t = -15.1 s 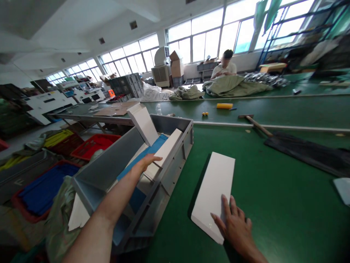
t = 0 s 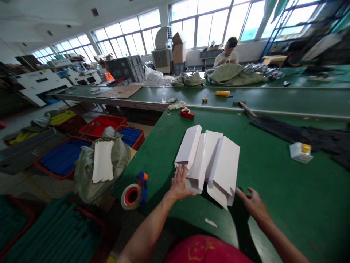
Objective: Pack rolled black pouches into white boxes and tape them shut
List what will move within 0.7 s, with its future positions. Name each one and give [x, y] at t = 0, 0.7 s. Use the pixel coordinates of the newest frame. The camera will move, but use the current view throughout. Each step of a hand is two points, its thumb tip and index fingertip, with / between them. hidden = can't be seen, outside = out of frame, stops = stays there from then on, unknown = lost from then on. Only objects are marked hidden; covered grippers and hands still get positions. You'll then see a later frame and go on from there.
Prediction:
white cardboard box: [188, 148] [165, 140]
white cardboard box: [197, 166] [178, 149]
white cardboard box: [212, 152] [192, 142]
white cardboard box: [225, 169] [202, 153]
left hand: [195, 196]/[185, 166] [183, 177]/[170, 157]
right hand: [237, 188]/[245, 188] [203, 161]/[206, 161]

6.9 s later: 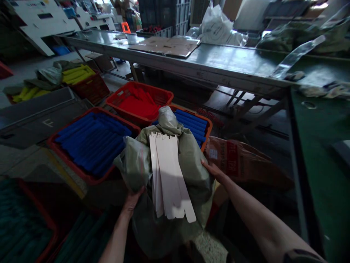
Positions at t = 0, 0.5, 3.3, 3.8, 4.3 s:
green woven sack with flat white box blanks: [167, 179] [171, 163] outside outside outside
brown paper bag: [181, 191] [145, 195] outside outside [306, 81]
left hand: [145, 184]/[137, 180] [176, 178]/[175, 174] outside outside outside
right hand: [201, 160]/[203, 160] [175, 176]/[178, 173] unknown

